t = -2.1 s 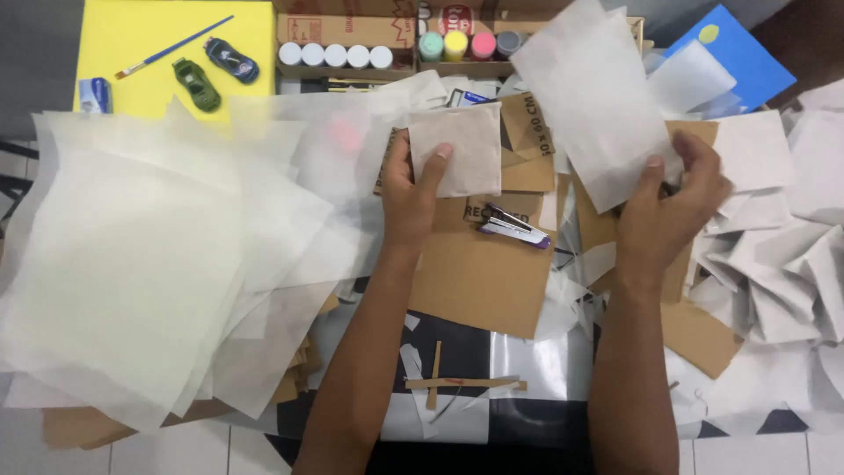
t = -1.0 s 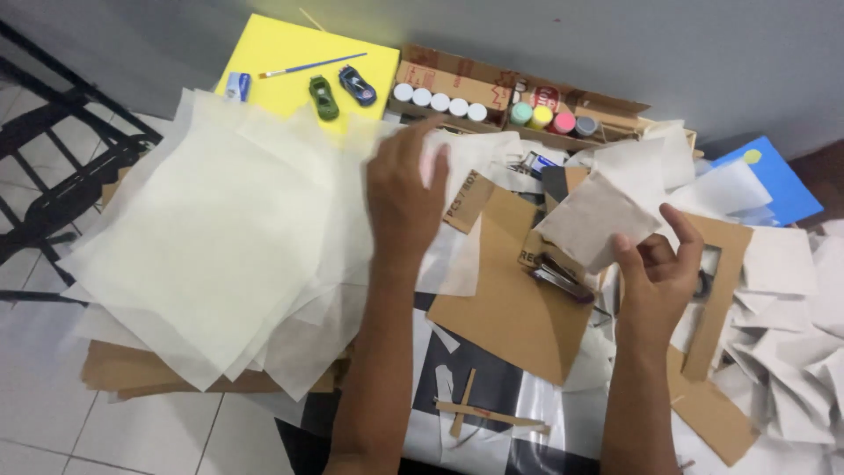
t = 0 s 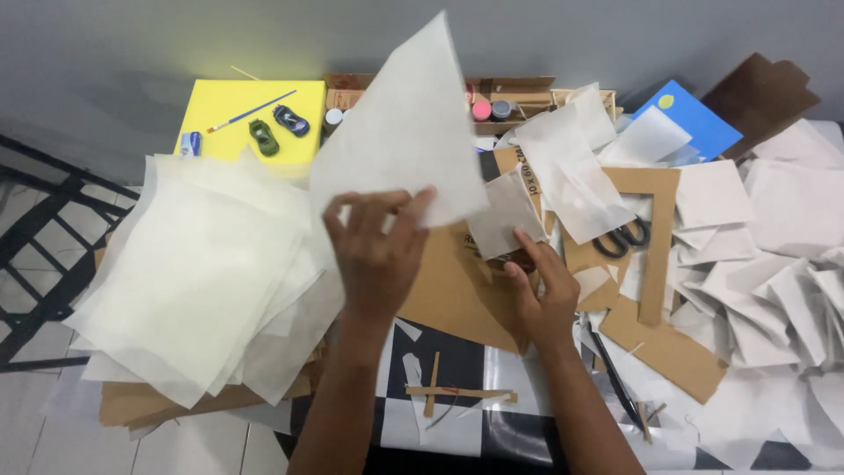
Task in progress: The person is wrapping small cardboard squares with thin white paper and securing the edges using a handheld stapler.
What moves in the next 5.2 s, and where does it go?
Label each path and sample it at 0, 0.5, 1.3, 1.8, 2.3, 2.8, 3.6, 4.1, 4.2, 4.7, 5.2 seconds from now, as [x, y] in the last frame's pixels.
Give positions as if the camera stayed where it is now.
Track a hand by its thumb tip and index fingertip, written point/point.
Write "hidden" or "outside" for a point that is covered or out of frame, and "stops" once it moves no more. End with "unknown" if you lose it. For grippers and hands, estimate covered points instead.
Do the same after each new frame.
paper-wrapped cardboard square: [506, 216] [501, 237] [504, 208] [504, 207] [498, 207] [463, 119] [503, 251] [503, 245] [501, 235] [486, 223] [484, 221]
thin white paper sheet: [400, 142] [477, 204] [489, 269] [495, 272] [493, 274] [478, 166] [507, 306] [496, 317] [497, 309] [496, 292] [490, 288]
left hand: [418, 205]/[426, 197] [530, 294]/[524, 260] [490, 204]/[489, 178] [479, 191]/[489, 189] [469, 194]/[482, 190] [438, 158]/[439, 147] [468, 251]/[465, 173] [479, 237]/[487, 233] [495, 245]/[503, 221] [474, 213]/[481, 197] [476, 208]/[482, 202]
right hand: [508, 260]/[515, 231] [535, 257]/[538, 248] [515, 213]/[531, 172] [519, 203]/[533, 174] [517, 204]/[528, 185] [530, 197]/[567, 160] [511, 260]/[496, 246] [514, 246]/[495, 217] [505, 240]/[487, 205] [516, 218]/[515, 204] [517, 205]/[516, 197]

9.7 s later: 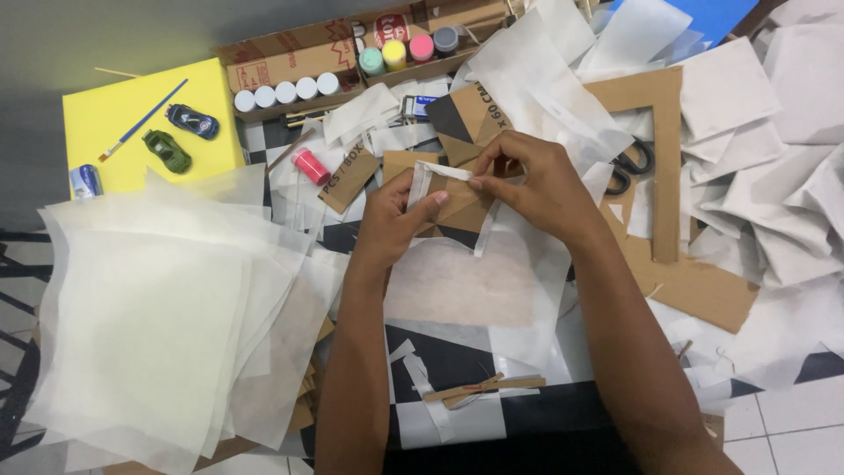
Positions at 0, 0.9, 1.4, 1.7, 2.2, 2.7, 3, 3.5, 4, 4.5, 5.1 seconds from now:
paper-wrapped cardboard square: [451, 206] [455, 211] [450, 174] [489, 51] [421, 156] [420, 149] [418, 144] [430, 137] [448, 141] [451, 140] [455, 139]
thin white paper sheet: [477, 273] [478, 285] [470, 245] [477, 30] [424, 99] [431, 94] [429, 95] [434, 88] [461, 88] [466, 91] [476, 90]
small purple stapler: hidden hidden hidden [449, 250] [449, 250] [449, 250] [450, 245] [454, 216] [465, 211] stops
left hand: [448, 194]/[446, 182] [450, 206]/[444, 203] [427, 187]/[393, 146] [360, 192]/[375, 167] [420, 183]/[429, 187] [429, 188]/[430, 187] [423, 186]/[420, 186] [436, 182]/[428, 191] [454, 188]/[446, 195] [457, 192]/[451, 191] [456, 194]/[449, 187]
right hand: [473, 187]/[476, 175] [475, 204]/[475, 197] [475, 166]/[473, 157] [505, 49]/[515, 96] [422, 181]/[452, 200] [443, 181]/[457, 178] [447, 244]/[475, 195] [462, 209]/[467, 184] [471, 205]/[471, 190] [478, 202]/[476, 194] [477, 196]/[475, 193]

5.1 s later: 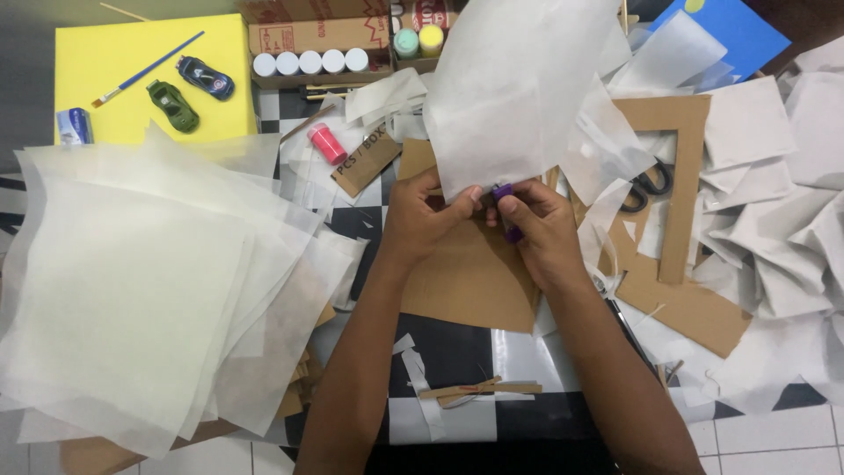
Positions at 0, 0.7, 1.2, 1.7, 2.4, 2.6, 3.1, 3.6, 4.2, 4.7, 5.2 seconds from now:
paper-wrapped cardboard square: [487, 136] [487, 135] [490, 136] [458, 124] [472, 163] [465, 160] [458, 169] [460, 172] [461, 176] [466, 174] [463, 167]
thin white paper sheet: [517, 90] [530, 111] [536, 111] [503, 96] [515, 121] [501, 115] [502, 127] [504, 131] [507, 135] [513, 141] [509, 124]
small purple stapler: [506, 210] [508, 211] [511, 210] [526, 200] [559, 197] [539, 207] [510, 213] [528, 216] [535, 215] [535, 214] [499, 219]
left hand: [482, 192]/[472, 184] [484, 191]/[474, 184] [482, 194]/[472, 194] [450, 172]/[449, 176] [469, 172]/[461, 163] [449, 164]/[443, 158] [451, 169]/[450, 167] [452, 174]/[453, 164] [453, 174]/[454, 163] [461, 176]/[462, 172] [452, 174]/[453, 163]
right hand: [500, 197]/[496, 194] [502, 198]/[496, 194] [503, 194]/[501, 193] [514, 190]/[503, 179] [515, 187]/[521, 194] [529, 188]/[508, 189] [502, 209]/[497, 194] [517, 205]/[507, 201] [527, 199]/[518, 201] [524, 197]/[522, 201] [491, 223]/[494, 215]

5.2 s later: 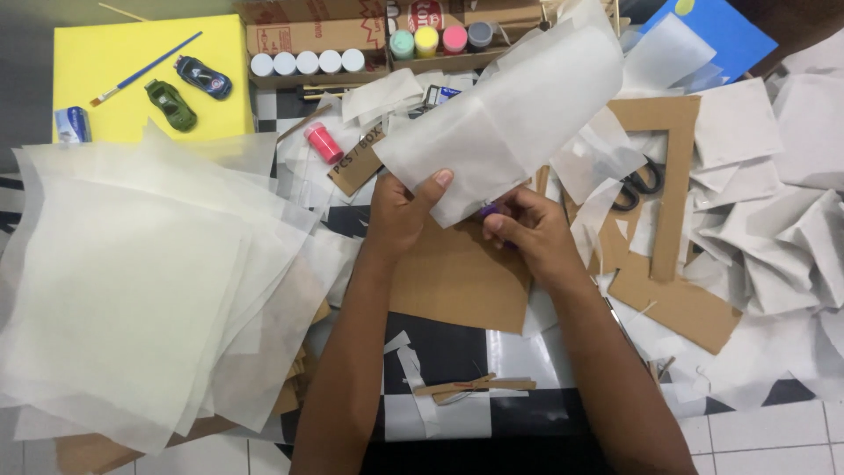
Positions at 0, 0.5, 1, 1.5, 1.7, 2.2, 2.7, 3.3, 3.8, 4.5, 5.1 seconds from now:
paper-wrapped cardboard square: [456, 164] [465, 161] [467, 162] [466, 162] [465, 163] [458, 168] [479, 153] [490, 141] [466, 125] [474, 119] [462, 110]
thin white paper sheet: [501, 121] [507, 122] [510, 122] [506, 121] [506, 122] [493, 117] [493, 107] [479, 90] [449, 79] [457, 82] [438, 86]
small purple stapler: [491, 214] [474, 228] [473, 228] [474, 225] [473, 225] [470, 221] [539, 191] [571, 161] [532, 166] [534, 167] [542, 172]
left hand: [446, 170]/[447, 161] [450, 174]/[450, 155] [452, 174]/[452, 159] [451, 175]/[449, 158] [449, 175]/[449, 156] [448, 172]/[443, 154] [467, 163]/[455, 147] [455, 164]/[440, 139] [443, 150]/[424, 126] [446, 152]/[427, 127] [444, 154]/[418, 138]
right hand: [484, 220]/[487, 212] [468, 239]/[474, 221] [468, 234]/[478, 225] [466, 234]/[476, 225] [466, 231]/[476, 227] [463, 221]/[467, 223] [506, 191]/[521, 179] [531, 147]/[547, 138] [487, 164]/[505, 146] [490, 173]/[512, 145] [502, 160]/[510, 164]

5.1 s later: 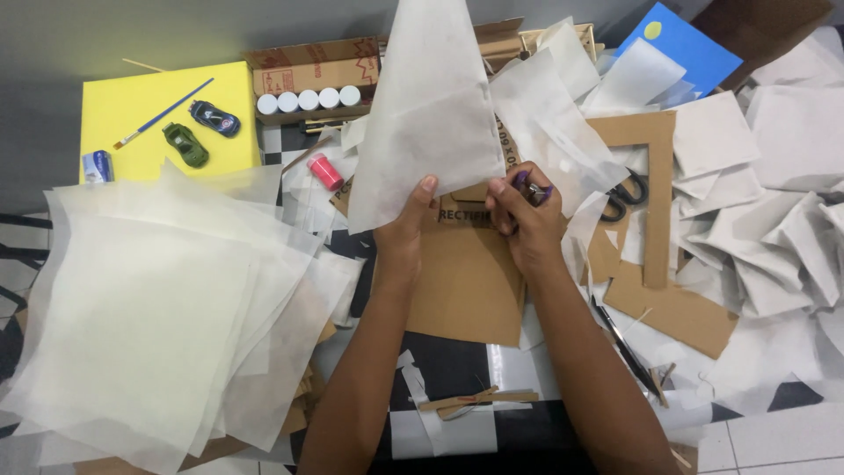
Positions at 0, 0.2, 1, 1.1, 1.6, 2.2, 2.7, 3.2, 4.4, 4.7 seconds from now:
paper-wrapped cardboard square: [452, 136] [451, 134] [477, 142] [478, 141] [476, 145] [480, 140] [513, 131] [492, 165] [527, 143] [493, 155]
thin white paper sheet: [429, 116] [425, 116] [458, 116] [458, 114] [454, 119] [456, 117] [477, 118] [444, 156] [466, 106] [429, 108]
small purple stapler: [531, 189] [533, 197] [525, 192] [525, 192] [522, 195] [527, 196] [552, 191] [545, 183] [563, 189] [539, 200]
left hand: [436, 177]/[413, 163] [433, 171]/[413, 159] [455, 179]/[437, 161] [461, 180]/[443, 160] [459, 180]/[448, 154] [456, 173]/[448, 147] [477, 196]/[479, 183] [433, 187]/[428, 183] [455, 205]/[470, 194] [454, 189]/[446, 180]
right hand: [493, 179]/[501, 183] [492, 184]/[487, 184] [485, 180]/[485, 187] [485, 180]/[487, 189] [482, 182]/[490, 191] [487, 178]/[492, 189] [519, 168]/[525, 179] [506, 178]/[519, 174] [524, 165]/[538, 178] [491, 183]/[511, 183]

